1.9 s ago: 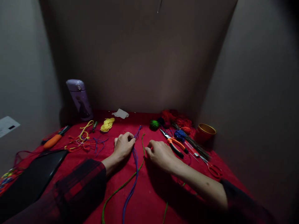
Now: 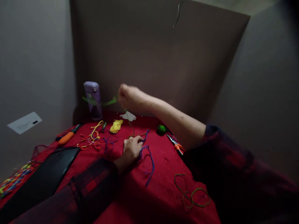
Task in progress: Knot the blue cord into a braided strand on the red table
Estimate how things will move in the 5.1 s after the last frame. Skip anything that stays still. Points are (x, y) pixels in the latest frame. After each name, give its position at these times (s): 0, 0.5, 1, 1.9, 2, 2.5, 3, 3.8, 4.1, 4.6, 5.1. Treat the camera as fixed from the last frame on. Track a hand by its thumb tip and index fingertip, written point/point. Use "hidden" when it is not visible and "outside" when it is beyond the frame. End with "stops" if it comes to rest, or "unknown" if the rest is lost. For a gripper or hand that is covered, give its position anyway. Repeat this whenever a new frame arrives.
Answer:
blue cord: (147, 149) (148, 153) (142, 154) (143, 154) (143, 155) (143, 154) stops
long green cord: (119, 106) (122, 132) (134, 136) (106, 137) stops
left hand: (142, 142)/(144, 141) (147, 144)/(149, 145) (132, 134)/(131, 134) (149, 132)/(148, 135) (148, 132)/(147, 134) (147, 129)/(146, 131) (147, 132)/(148, 134) stops
right hand: (124, 95)/(126, 93) (148, 134)/(148, 138) (148, 136)/(149, 138) (149, 138)/(148, 139) (149, 138)/(149, 138) (150, 137)/(150, 138) (149, 138)/(149, 139) (155, 132)/(153, 134) (150, 132)/(150, 129) (151, 131)/(150, 131) (152, 131)/(151, 131)

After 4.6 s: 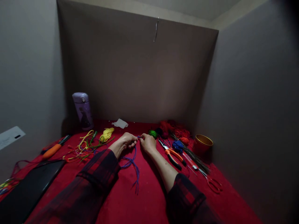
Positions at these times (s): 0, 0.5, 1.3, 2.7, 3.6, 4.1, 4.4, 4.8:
left hand: (139, 137)/(138, 140) (138, 139)/(137, 141) (137, 139)/(137, 142) (139, 140)/(137, 142) (140, 139)/(137, 143) (137, 141)/(135, 143) (137, 141)/(135, 142) (135, 144)/(134, 143)
right hand: (141, 138)/(141, 138) (143, 137)/(142, 138) (142, 136)/(140, 141) (141, 142)/(141, 145) (141, 140)/(140, 142) (139, 139)/(140, 140) stops

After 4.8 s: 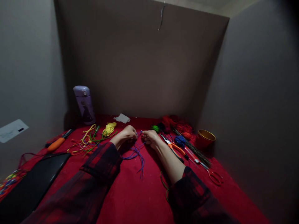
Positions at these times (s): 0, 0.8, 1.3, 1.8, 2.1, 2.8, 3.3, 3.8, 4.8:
blue cord: (137, 152) (137, 151) (138, 153) (138, 152) (139, 151) (140, 149) (141, 147) stops
left hand: (137, 138)/(137, 137) (142, 135)/(136, 140) (141, 134)/(143, 135) (143, 132)/(141, 136) (143, 133)/(141, 135) (143, 132)/(141, 134) (141, 134)/(141, 134) (139, 135)/(140, 134) (140, 139)/(142, 137)

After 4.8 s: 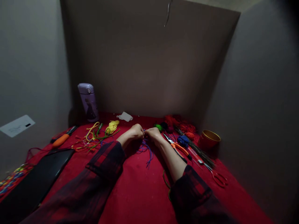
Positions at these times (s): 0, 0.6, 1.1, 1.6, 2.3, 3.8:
left hand: (143, 138)/(145, 136) (144, 131)/(146, 131) (146, 133)/(144, 134) (145, 131)/(144, 132) (144, 133)/(144, 134) (142, 131)/(143, 131)

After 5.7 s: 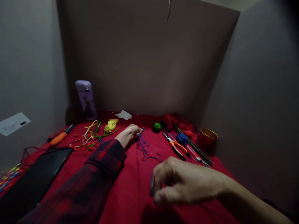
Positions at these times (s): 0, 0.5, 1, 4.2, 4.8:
blue cord: (144, 151) (143, 146) (144, 146) (139, 145) (140, 146)
right hand: (160, 201)/(161, 206) (163, 102)/(164, 110) (155, 118)/(159, 123) (146, 120)/(146, 123) (146, 135)/(148, 136)

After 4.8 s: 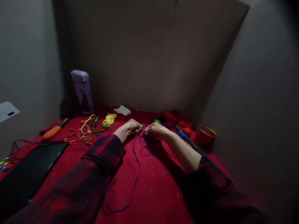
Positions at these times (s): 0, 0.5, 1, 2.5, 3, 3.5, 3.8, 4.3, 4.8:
blue cord: (139, 142) (136, 142) (135, 143) (142, 140) (147, 141) (145, 143) (145, 144) (141, 137) (140, 144)
right hand: (145, 131)/(147, 132) (152, 124)/(155, 128) (141, 125)/(144, 129) (143, 127)/(146, 128) (144, 127)/(148, 128) (144, 128)/(149, 129) (145, 129)/(147, 131) (142, 156)/(142, 157) (145, 131)/(148, 136)

